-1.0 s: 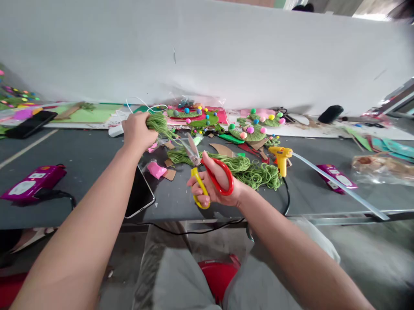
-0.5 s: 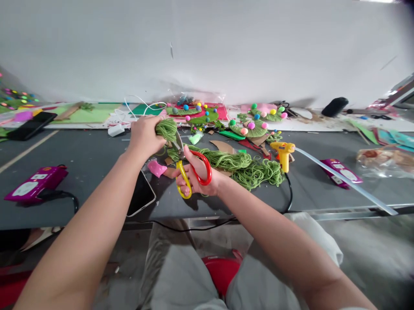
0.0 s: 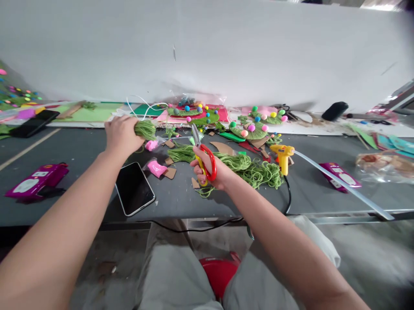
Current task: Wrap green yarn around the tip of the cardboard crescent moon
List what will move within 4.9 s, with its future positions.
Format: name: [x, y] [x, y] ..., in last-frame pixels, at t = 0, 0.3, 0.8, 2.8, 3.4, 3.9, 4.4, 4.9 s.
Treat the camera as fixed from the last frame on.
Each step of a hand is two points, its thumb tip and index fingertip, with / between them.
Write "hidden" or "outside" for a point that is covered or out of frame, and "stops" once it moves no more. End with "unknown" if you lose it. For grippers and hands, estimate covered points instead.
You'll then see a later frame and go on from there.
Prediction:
red and yellow scissors: [203, 158] [212, 156] [221, 138] [216, 138] stops
bundle of green yarn: [141, 130] [120, 140] [116, 144] stops
bundle of green yarn: [186, 155] [186, 155] [212, 159] [178, 132] [187, 135] [163, 132] stops
folded green yarn strand: hidden hidden hidden hidden [193, 161] [194, 136] [195, 143] [191, 142]
left hand: [140, 134]/[139, 129] [153, 148]/[142, 131] [199, 159]/[204, 152] [185, 143]/[187, 141] [174, 134]/[173, 131] [156, 123]/[151, 119] [161, 124]/[156, 119] [165, 125]/[162, 119]
right hand: [192, 146]/[193, 165] [201, 164]/[215, 165] [223, 142]/[226, 141] [183, 152]/[192, 158] [199, 177]/[209, 186] [267, 133]/[263, 151] [245, 136]/[234, 156] [212, 150]/[217, 162]

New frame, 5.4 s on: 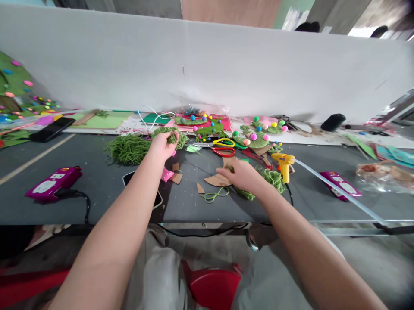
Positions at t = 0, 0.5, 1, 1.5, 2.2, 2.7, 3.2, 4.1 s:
bundle of green yarn: [171, 137] [171, 136] [168, 137] [167, 140] [165, 144] stops
folded green yarn strand: [199, 159] [200, 162] [188, 181] [218, 177] [208, 156] [168, 124] [193, 167] [190, 166]
right hand: [216, 169]/[231, 176] [214, 152]/[209, 165] [197, 202]/[207, 211] [217, 153]/[217, 166] [242, 144]/[238, 157] [242, 142]/[241, 153] [210, 178]/[209, 178] [194, 160]/[198, 157]

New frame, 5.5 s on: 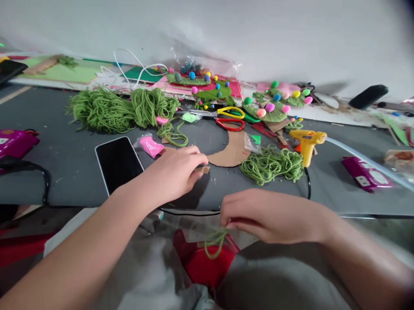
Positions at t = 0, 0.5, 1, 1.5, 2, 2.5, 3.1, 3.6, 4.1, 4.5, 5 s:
short green yarn scrap: [215, 242] hidden hidden hidden [206, 224] stops
small triangular cardboard scrap: [205, 170] [207, 170] [233, 210] hidden hidden hidden hidden hidden hidden hidden hidden
long tangled green yarn: [272, 165] [272, 165] [272, 165] [271, 164] [277, 165] [260, 161] [281, 164] [275, 161] [330, 166] [312, 162] [286, 171]
left hand: [199, 170]/[206, 167] [200, 171]/[204, 171] [225, 206]/[233, 211] [215, 214]/[229, 225] [263, 176]/[259, 148] [235, 139]/[230, 142] [173, 105]/[170, 100] unknown
right hand: [233, 221]/[231, 233] [236, 188]/[233, 190] [269, 154]/[265, 154] [277, 165]/[275, 158] [270, 147]/[264, 148] [249, 170]/[245, 149] [271, 155]/[271, 147] [282, 139]/[278, 142] [242, 149]/[244, 163] [229, 160]/[220, 154] [258, 136]/[253, 142]

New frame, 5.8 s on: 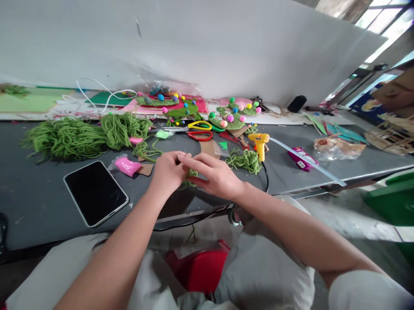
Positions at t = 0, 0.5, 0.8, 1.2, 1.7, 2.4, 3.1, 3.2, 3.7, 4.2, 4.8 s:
long tangled green yarn: [243, 161] [240, 162] [245, 161] [230, 171] [221, 175] [226, 175] stops
cardboard crescent moon: [208, 151] [208, 151] [208, 151] [208, 151] [208, 151] [204, 159] [211, 149] [211, 140] [207, 124] [217, 118] [218, 125]
left hand: [191, 159]/[189, 170] [171, 143]/[173, 155] [151, 152]/[156, 154] [178, 171]/[191, 150] [207, 165]/[195, 162] [197, 164]/[189, 161] [196, 167]/[173, 137] [193, 172]/[178, 142] [94, 109]/[154, 109] [51, 99]/[163, 110] [141, 158]/[198, 137]
right hand: [192, 178]/[178, 160] [184, 189]/[179, 184] [207, 173]/[199, 167] [216, 150]/[215, 150] [222, 166]/[214, 170] [212, 159]/[215, 157] [223, 148]/[229, 153] [223, 143]/[223, 144] [216, 143]/[217, 145] [230, 136]/[231, 143] [230, 136]/[230, 141]

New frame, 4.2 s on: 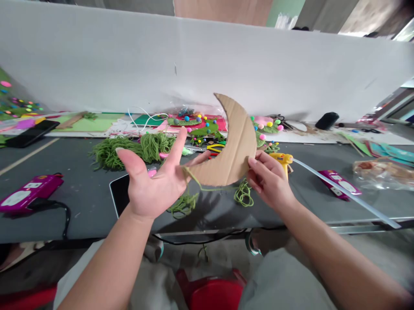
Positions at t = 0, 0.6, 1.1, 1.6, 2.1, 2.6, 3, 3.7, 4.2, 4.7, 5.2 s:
long tangled green yarn: [244, 194] [244, 194] [244, 194] [248, 189] [271, 185] [276, 184] [257, 187] [246, 193] stops
cardboard crescent moon: [237, 145] [239, 151] [210, 172] [123, 157] [207, 197] [227, 201] [210, 195] [217, 202] [216, 204] [212, 203] [210, 201]
yellow hot glue gun: [283, 161] [283, 161] [283, 161] [283, 161] [283, 161] [283, 161] [283, 161] [282, 164] [306, 148] [270, 169] [249, 175]
left hand: [130, 138]/[191, 134] [178, 180]/[220, 159] [207, 162]/[200, 169] [180, 129]/[191, 146] [220, 167]/[228, 165] [230, 176]/[228, 183] [202, 166]/[199, 174] [213, 178]/[209, 186] [213, 179]/[209, 186] [210, 179]/[206, 184] [207, 178]/[203, 182]
right hand: [249, 158]/[251, 164] [250, 158]/[250, 162] [223, 184]/[223, 184] [250, 155]/[247, 150] [225, 181]/[225, 180] [224, 183]/[229, 186] [262, 166]/[269, 175] [275, 169]/[285, 177] [294, 158]/[300, 160] [258, 173]/[259, 180] [240, 181]/[241, 182]

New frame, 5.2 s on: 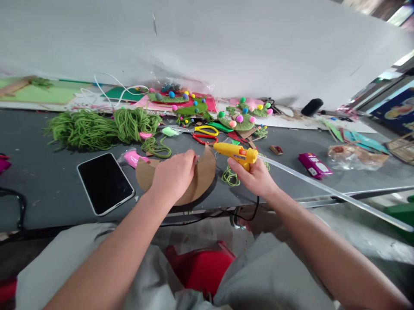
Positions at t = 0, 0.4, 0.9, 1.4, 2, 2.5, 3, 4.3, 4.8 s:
cardboard crescent moon: [196, 182] [191, 178] [192, 174] [202, 180] [204, 182] [200, 178] [171, 155] [192, 181] [191, 181]
yellow hot glue gun: [238, 155] [238, 152] [237, 152] [248, 146] [247, 147] [255, 139] [265, 134] [236, 153] [234, 153]
left hand: [194, 159]/[190, 163] [187, 151]/[185, 159] [191, 147]/[187, 157] [205, 162]/[202, 165] [208, 159]/[207, 163] [202, 156]/[202, 160] [167, 128]/[167, 140] [188, 152]/[183, 159] [188, 153]/[182, 159]
right hand: [229, 162]/[229, 163] [235, 148]/[232, 168] [229, 151]/[234, 165] [239, 143]/[240, 161] [241, 146]/[242, 163] [253, 137]/[250, 153] [255, 135]/[248, 147] [227, 162]/[231, 170] [226, 163]/[227, 167]

